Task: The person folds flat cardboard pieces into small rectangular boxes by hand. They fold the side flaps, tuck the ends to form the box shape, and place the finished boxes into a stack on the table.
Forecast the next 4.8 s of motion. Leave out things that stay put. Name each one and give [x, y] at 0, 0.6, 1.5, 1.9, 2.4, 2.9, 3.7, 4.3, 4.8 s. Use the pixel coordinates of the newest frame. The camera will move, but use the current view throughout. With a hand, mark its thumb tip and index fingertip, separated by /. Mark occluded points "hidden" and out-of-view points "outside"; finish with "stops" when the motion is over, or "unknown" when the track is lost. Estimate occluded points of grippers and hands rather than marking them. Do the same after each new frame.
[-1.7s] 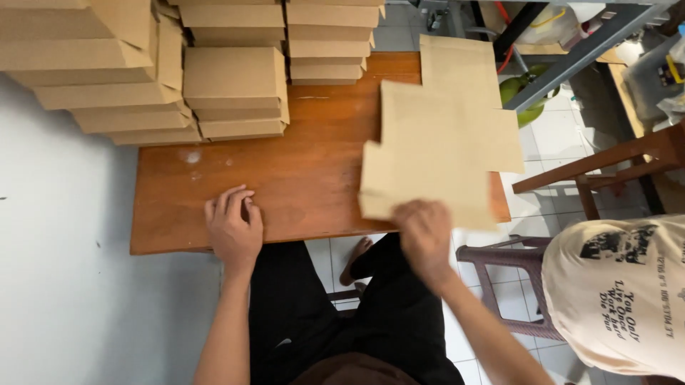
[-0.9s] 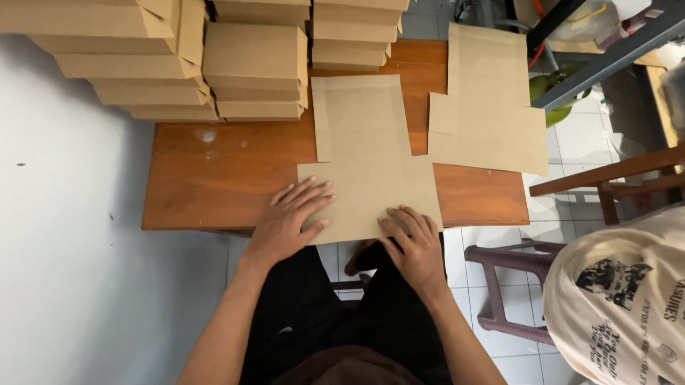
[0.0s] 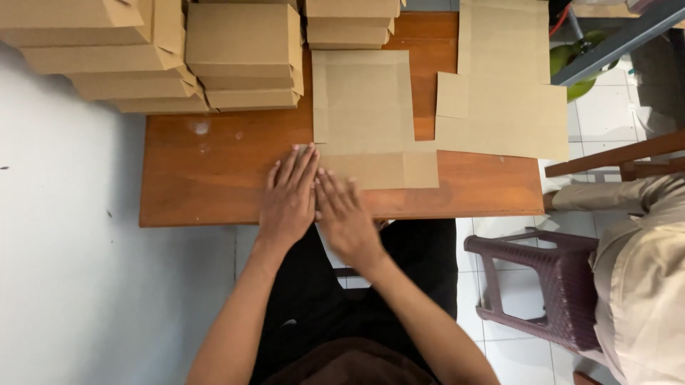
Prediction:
brown cardboard box blank: [364, 130] [364, 127] [364, 148] [360, 145] [359, 143] [358, 144] [364, 145] [372, 144] [369, 140]
left hand: [311, 184]/[319, 154] [319, 184]/[315, 151] [298, 235]/[291, 232] [333, 240]/[320, 216] [334, 225]/[342, 215] [348, 245]/[321, 239] [311, 198]/[293, 175] [365, 197]/[360, 175] [347, 174]/[351, 153]
right hand: [314, 209]/[312, 183] [424, 206]/[429, 175] [437, 219]/[460, 216] [393, 227]/[408, 205] [377, 227]/[374, 211] [375, 239]/[389, 236] [415, 189]/[436, 168] [427, 174]/[451, 153] [410, 151]/[406, 147]

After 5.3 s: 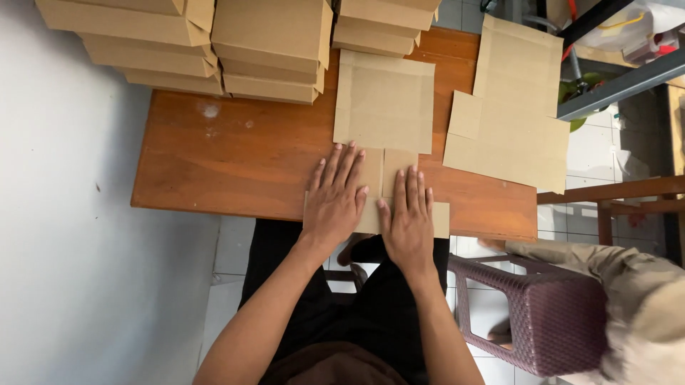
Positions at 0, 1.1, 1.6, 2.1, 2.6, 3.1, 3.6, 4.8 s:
brown cardboard box blank: [382, 148] [382, 153] [382, 152] [393, 141] [391, 140] [391, 138] [393, 144] [385, 171]
left hand: [364, 187]/[362, 153] [386, 244]/[389, 233] [354, 232]/[359, 209] [340, 185]/[341, 157] [332, 185]/[341, 160] [339, 185]/[337, 156] [327, 203]/[348, 192] [360, 173]/[349, 158]
right hand: [379, 200]/[399, 172] [381, 247]/[387, 220] [401, 234]/[399, 221] [412, 186]/[430, 161] [332, 206]/[327, 175] [436, 222]/[437, 195] [443, 244]/[459, 222] [427, 168]/[450, 146]

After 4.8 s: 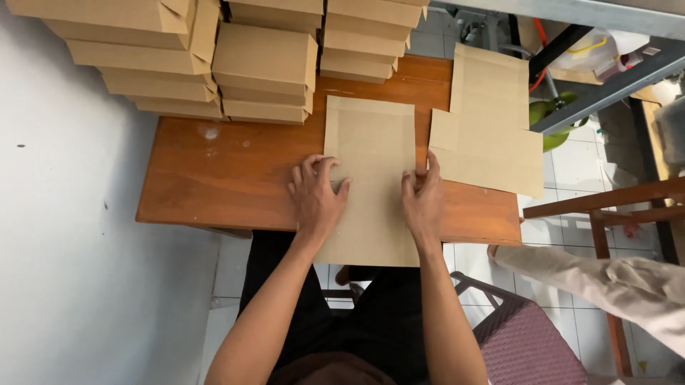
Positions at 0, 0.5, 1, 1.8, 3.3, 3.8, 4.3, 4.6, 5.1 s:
brown cardboard box blank: [369, 180] [370, 182] [368, 185] [370, 185] [371, 185] [368, 183] [367, 188] [362, 203] [363, 207]
left hand: [347, 182]/[336, 168] [365, 191]/[352, 160] [375, 203]/[350, 165] [362, 203]/[371, 191] [373, 153]/[365, 124] [371, 163]/[375, 155] [365, 155]/[363, 131] [357, 177]/[359, 152] [374, 163]/[375, 118]
right hand: [407, 175]/[428, 155] [388, 171]/[388, 160] [380, 218]/[390, 201] [401, 162]/[399, 161] [378, 150]/[384, 131] [376, 159]/[376, 158] [374, 149]/[383, 127] [375, 167]/[378, 148] [375, 165]/[379, 145]

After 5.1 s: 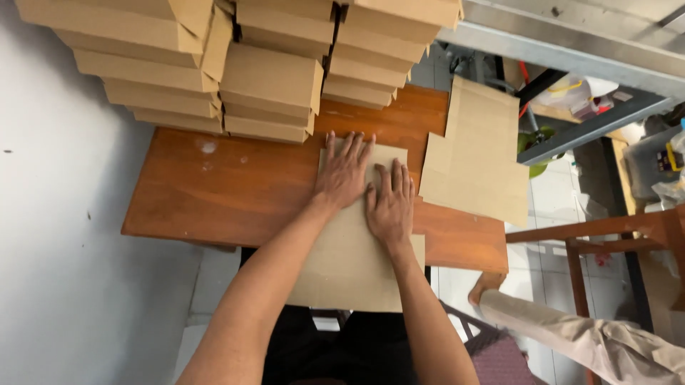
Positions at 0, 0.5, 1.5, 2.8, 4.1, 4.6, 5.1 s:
left hand: [371, 184]/[374, 141] [363, 167]/[370, 160] [355, 184]/[356, 158] [338, 182]/[317, 155] [357, 210]/[368, 178] [338, 185]/[337, 166] [342, 164]/[320, 142]
right hand: [372, 186]/[377, 167] [372, 189]/[372, 173] [361, 186]/[359, 157] [382, 181]/[413, 151] [406, 175]/[401, 159] [386, 174]/[390, 157] [386, 168]/[404, 142]

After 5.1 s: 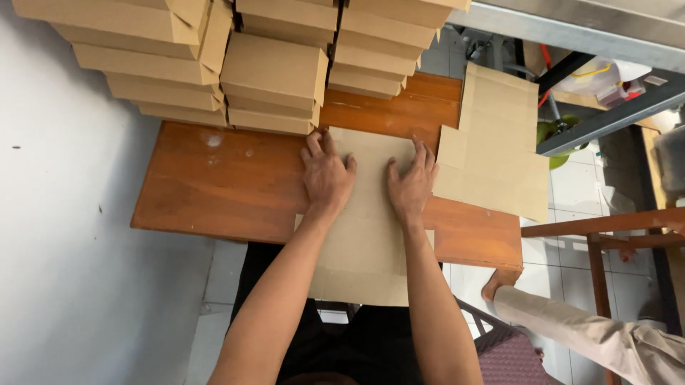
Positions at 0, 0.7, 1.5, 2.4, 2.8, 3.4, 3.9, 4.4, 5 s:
left hand: [349, 159]/[326, 136] [358, 163]/[349, 141] [368, 172]/[348, 139] [331, 180]/[328, 153] [361, 207]/[353, 177] [318, 210]/[317, 196] [344, 234]/[347, 210] [355, 244]/[343, 205] [287, 293]/[279, 275]
right hand: [394, 163]/[414, 135] [404, 166]/[409, 141] [377, 165]/[384, 140] [390, 188]/[395, 165] [376, 189]/[385, 168] [393, 224]/[415, 213] [379, 229]/[387, 209] [425, 286]/[449, 274] [404, 301]/[406, 281]

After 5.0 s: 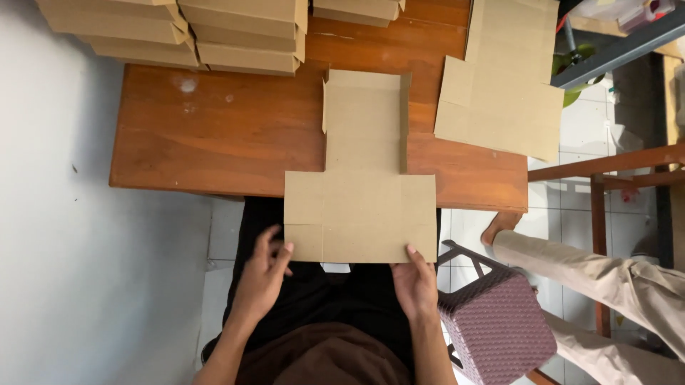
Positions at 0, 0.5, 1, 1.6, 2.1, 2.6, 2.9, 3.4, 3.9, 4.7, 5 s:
brown cardboard box blank: [364, 173] [360, 174] [366, 170] [373, 161] [377, 141] [375, 113] [378, 110] [377, 111] [377, 111] [378, 121] [379, 121]
left hand: [287, 244]/[278, 227] [312, 254]/[306, 222] [321, 237]/[312, 203] [329, 194]/[322, 179] [352, 165]/[321, 149] [350, 140]/[334, 121] [344, 134]/[342, 107] [344, 140]/[343, 107] [345, 144]/[339, 106] [339, 131]/[333, 117] [338, 140]/[330, 118]
right hand: [409, 247]/[410, 227] [404, 255]/[410, 236] [423, 240]/[414, 231] [420, 208]/[418, 252] [406, 181]/[422, 172] [412, 147]/[431, 122] [409, 150]/[429, 114] [407, 141]/[409, 122] [409, 140]/[405, 126] [413, 149]/[415, 125] [415, 150]/[417, 130]

